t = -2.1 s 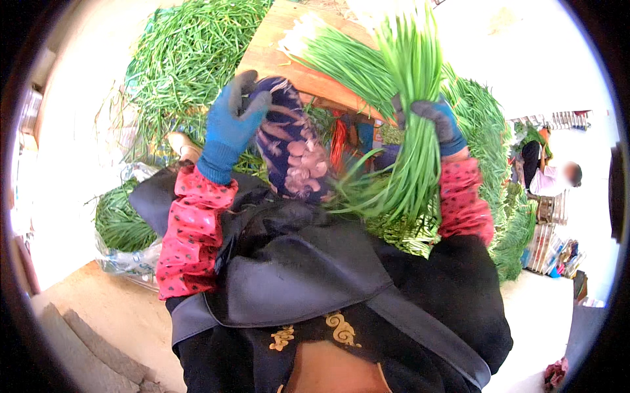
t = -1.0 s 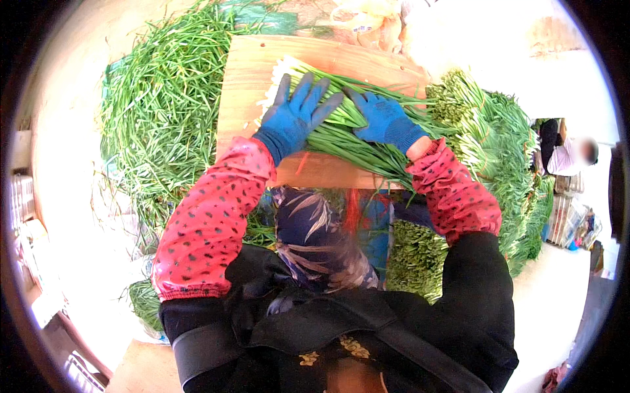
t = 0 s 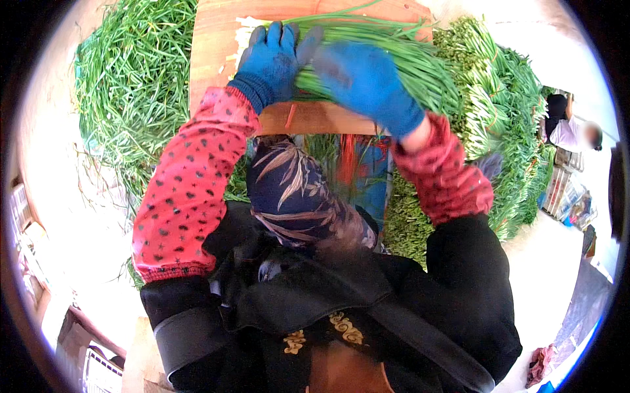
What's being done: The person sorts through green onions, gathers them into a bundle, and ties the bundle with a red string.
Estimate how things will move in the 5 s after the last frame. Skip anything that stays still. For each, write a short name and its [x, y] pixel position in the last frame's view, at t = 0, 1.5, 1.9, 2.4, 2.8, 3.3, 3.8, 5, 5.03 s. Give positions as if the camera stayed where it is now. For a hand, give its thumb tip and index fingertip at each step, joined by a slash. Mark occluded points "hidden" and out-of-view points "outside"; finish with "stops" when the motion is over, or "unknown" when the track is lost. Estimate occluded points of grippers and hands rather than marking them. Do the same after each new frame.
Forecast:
large bundle of green onions: [349, 61] [361, 68] [361, 71] [371, 64] [372, 61] [374, 66] [364, 66] stops
red string: [291, 116] [291, 116] [313, 82] [315, 70] [310, 82] [315, 62] [321, 65] [324, 73] [323, 72]
left hand: [301, 75]/[318, 28] [308, 85]/[325, 29] [306, 81]/[325, 28] [317, 42]/[307, 7] [325, 17]/[305, 13] [316, 25]/[313, 21] [314, 31]/[317, 25] [320, 29]/[317, 24] [319, 28]/[315, 22]
right hand: [319, 82]/[308, 66] [329, 110]/[331, 89] [311, 97]/[317, 96] [318, 72]/[326, 62] [316, 81]/[319, 69] [316, 72]/[321, 64] [318, 49]/[320, 53] [324, 38]/[330, 36] [325, 36]/[331, 33]

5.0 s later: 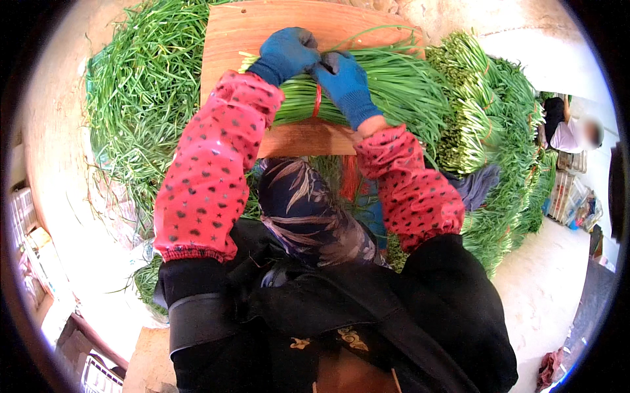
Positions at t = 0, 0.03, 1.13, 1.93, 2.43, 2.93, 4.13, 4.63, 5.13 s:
large bundle of green onions: [359, 90] [357, 89] [349, 95] [384, 29] [393, 33] [375, 44] [352, 84] [305, 90] [311, 85]
red string: [318, 98] [317, 97] [317, 93] [295, 76] [297, 85] [321, 78] [307, 102] [308, 93] [301, 90]
left hand: [312, 56]/[310, 51] [312, 55]/[307, 49] [311, 68]/[286, 36] [312, 110]/[285, 42] [322, 111]/[293, 51] [317, 92]/[312, 50] [281, 106]/[266, 42] [198, 93]/[202, 78] [238, 108]/[226, 100]
right hand: [315, 65]/[321, 63] [316, 64]/[322, 60] [324, 134]/[306, 137] [355, 91]/[353, 73] [337, 93]/[334, 73] [317, 108]/[306, 98] [318, 64]/[305, 78] [327, 68]/[315, 83] [312, 54]/[301, 65]

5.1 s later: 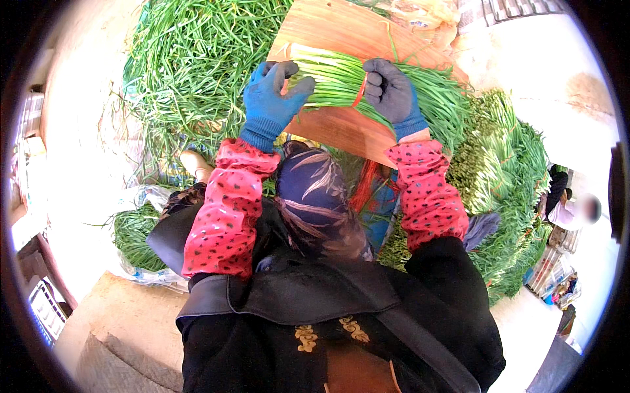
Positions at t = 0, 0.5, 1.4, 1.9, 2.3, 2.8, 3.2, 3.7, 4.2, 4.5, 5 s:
large bundle of green onions: [374, 88] [372, 88] [373, 90] [388, 92] [400, 99] [395, 103] [374, 72] [442, 169] [497, 287] [483, 311] [466, 266]
red string: [361, 90] [361, 92] [359, 95] [358, 97] [356, 100] [330, 96] [308, 75] [505, 118] [535, 283] [524, 322] hidden
left hand: [303, 82]/[294, 72] [310, 87]/[300, 82] [298, 80]/[294, 81] [344, 99]/[352, 59] [353, 107]/[363, 67] [316, 96]/[350, 58] [309, 27]/[389, 7] [478, 112]/[529, 125] [546, 311]/[570, 331] [460, 306]/[471, 286] [424, 258]/[433, 233]
right hand: [382, 63]/[370, 69] [382, 65]/[369, 71] [377, 69]/[366, 74] [376, 69]/[363, 80] [345, 138]/[340, 133] [369, 114]/[383, 82] [439, 120]/[486, 75] [476, 213]/[515, 154] [485, 314]/[505, 293] [489, 332]/[495, 325] [463, 273]/[463, 273]

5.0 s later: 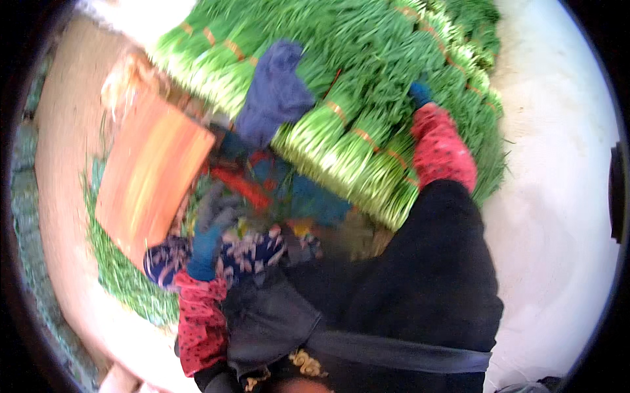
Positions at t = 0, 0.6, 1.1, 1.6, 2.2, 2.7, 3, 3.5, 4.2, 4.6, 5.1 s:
red string: hidden hidden hidden hidden [241, 175] [201, 207] [170, 210] [166, 215] [165, 185] [145, 245] [145, 245]
few thin green onion stalks: hidden hidden hidden hidden [262, 186] [207, 246] [159, 295] [218, 336] [222, 339] [208, 339] hidden
single pale onion stalk: hidden hidden hidden hidden hidden [192, 231] [156, 219] [152, 205] [131, 197] stops
left hand: [229, 213]/[222, 185] [156, 249]/[142, 238] [165, 268]/[152, 259] [162, 268]/[151, 258] [195, 243]/[175, 234] [197, 248]/[198, 241] [122, 350]/[115, 333] [180, 376]/[171, 362] [192, 375]/[183, 362] [177, 366]/[171, 355] [177, 383]/[165, 371]
right hand: [407, 80]/[410, 79] [284, 217]/[282, 212] [280, 176]/[282, 167] [266, 188]/[269, 183] [267, 199]/[274, 193] [218, 252]/[216, 241] [185, 217]/[178, 209] [152, 186]/[141, 191] [136, 167]/[138, 157] [138, 262]/[140, 255] [121, 239]/[118, 237]

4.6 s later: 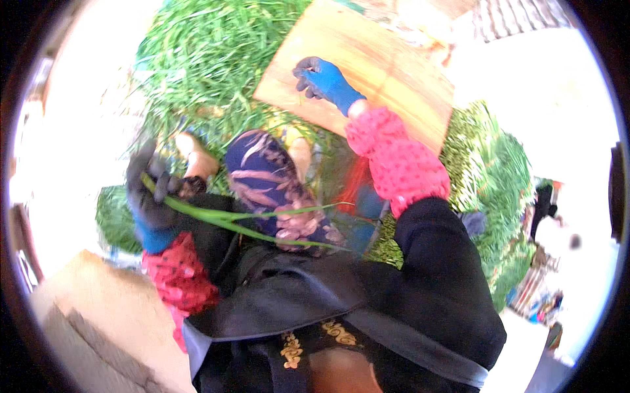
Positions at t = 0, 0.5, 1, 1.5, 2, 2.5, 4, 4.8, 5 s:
heap of loose green onion leaves: [212, 59] [212, 59] [212, 59] [212, 59] [245, 63] [223, 53] [249, 48] [207, 45] [215, 41]
left hand: [137, 163]/[152, 142] [101, 169]/[116, 139] [136, 257]/[138, 240] [86, 196]/[94, 171] [151, 134]/[154, 134] [210, 108]/[199, 103] [205, 169]/[207, 167] [187, 210]/[175, 211] [205, 218]/[204, 217]
right hand: [297, 73]/[298, 71] [388, 93]/[379, 80] [352, 110]/[357, 87] [267, 109]/[265, 84] [285, 153]/[289, 151] [217, 92]/[215, 105] [194, 132]/[181, 116] [167, 54]/[160, 41] [159, 151]/[153, 146]

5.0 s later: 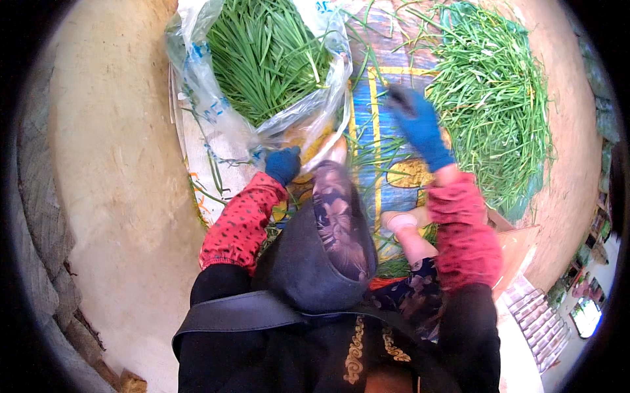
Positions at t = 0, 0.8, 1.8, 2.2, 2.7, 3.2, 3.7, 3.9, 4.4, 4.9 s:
clear plastic bag of green onions: [261, 67] [263, 81] [267, 58] stops
handful of untied green onions: hidden [271, 81] [232, 86] [276, 86] [283, 89] [345, 103] [404, 172] [405, 160] [451, 156] [421, 180]
left hand: [296, 161]/[295, 155] [269, 131]/[263, 134] [252, 127]/[252, 124] [267, 115]/[261, 110] [267, 103]/[278, 95] [339, 135]/[345, 116] [419, 178]/[438, 147] [407, 177]/[426, 152] [374, 129]/[392, 108] [393, 203]/[405, 220]
right hand: [390, 103]/[392, 88] [287, 112]/[296, 96] [245, 123]/[256, 115] [290, 100]/[278, 103] [287, 124]/[281, 118] [369, 154]/[358, 137] [413, 176]/[422, 151] [411, 159]/[418, 134] [456, 146]/[455, 131] [413, 179]/[415, 164]

